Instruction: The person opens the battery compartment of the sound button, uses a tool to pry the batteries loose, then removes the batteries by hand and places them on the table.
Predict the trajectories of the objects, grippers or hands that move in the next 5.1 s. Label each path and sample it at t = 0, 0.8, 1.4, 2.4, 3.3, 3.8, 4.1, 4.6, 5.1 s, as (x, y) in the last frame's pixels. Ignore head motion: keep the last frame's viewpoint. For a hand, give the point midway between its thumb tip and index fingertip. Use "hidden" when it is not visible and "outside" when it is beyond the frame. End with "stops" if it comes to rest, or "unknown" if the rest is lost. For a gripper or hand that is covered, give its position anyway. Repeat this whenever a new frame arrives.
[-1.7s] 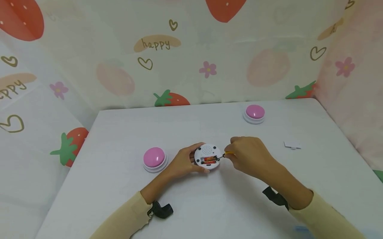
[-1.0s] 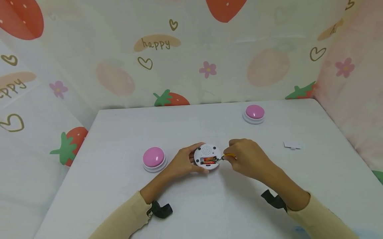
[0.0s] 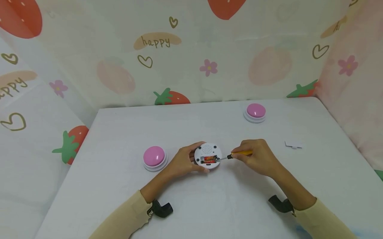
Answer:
yellow-handled screwdriver: (234, 155) (235, 155) (236, 156) (220, 180) (214, 185) stops
right hand: (228, 153) (229, 153) (231, 154) (218, 177) (210, 183) (210, 182) (211, 171) (214, 155) (211, 156)

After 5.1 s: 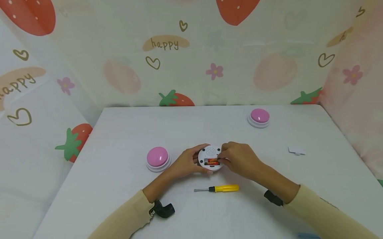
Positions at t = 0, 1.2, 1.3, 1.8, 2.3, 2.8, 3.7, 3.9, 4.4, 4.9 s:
orange and black battery: (214, 160) (238, 150) (242, 149) (254, 146) (261, 144) stops
right hand: (215, 158) (238, 149) (241, 148) (252, 145) (260, 142) (261, 143) (258, 142) (258, 142) (257, 141) (247, 146)

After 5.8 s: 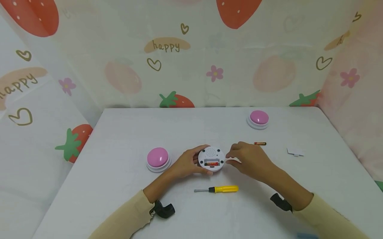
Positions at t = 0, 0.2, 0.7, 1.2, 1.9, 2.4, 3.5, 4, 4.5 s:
orange and black battery: (212, 164) (212, 164) (211, 164) (211, 164) (216, 160) (236, 154) (260, 150) stops
right hand: (222, 159) (218, 161) (213, 162) (213, 162) (218, 158) (236, 153) (258, 149) stops

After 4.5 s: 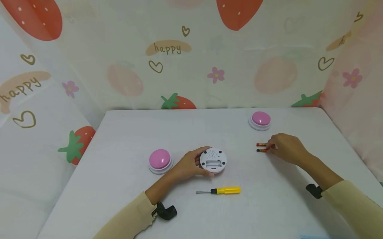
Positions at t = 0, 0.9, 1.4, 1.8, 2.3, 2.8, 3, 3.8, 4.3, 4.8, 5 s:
pink and white sound button: (213, 161) (213, 160) (213, 161) (214, 160) (210, 147) (212, 124) (214, 119) stops
left hand: (209, 157) (209, 157) (209, 157) (209, 156) (206, 145) (208, 124) (209, 120) (208, 119) (208, 120) (206, 120) (202, 117)
right hand: (260, 149) (252, 147) (226, 154) (220, 158) (215, 146) (216, 125) (216, 120) (215, 121) (215, 121) (218, 120) (219, 120)

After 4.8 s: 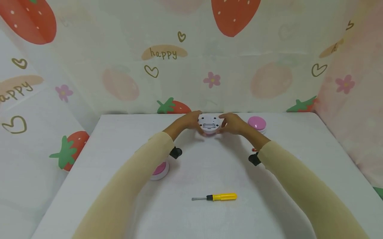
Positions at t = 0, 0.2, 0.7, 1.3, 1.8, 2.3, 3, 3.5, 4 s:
pink and white sound button: (160, 170) (160, 170) (160, 170) (160, 170) (156, 169) (155, 168) (176, 158) (196, 156) (203, 155)
left hand: (202, 124) (198, 121) (183, 122) (160, 147) (158, 161) (158, 162) (174, 151) (190, 146) (198, 144)
right hand: (214, 124) (216, 124) (214, 128) (188, 155) (172, 165) (168, 166) (182, 154) (197, 147) (204, 146)

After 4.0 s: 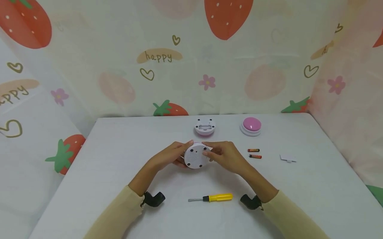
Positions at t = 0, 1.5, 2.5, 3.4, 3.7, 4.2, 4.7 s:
left hand: (193, 145) (195, 157) (198, 156) stops
right hand: (199, 147) (207, 161) (208, 163) (200, 159) (200, 163) stops

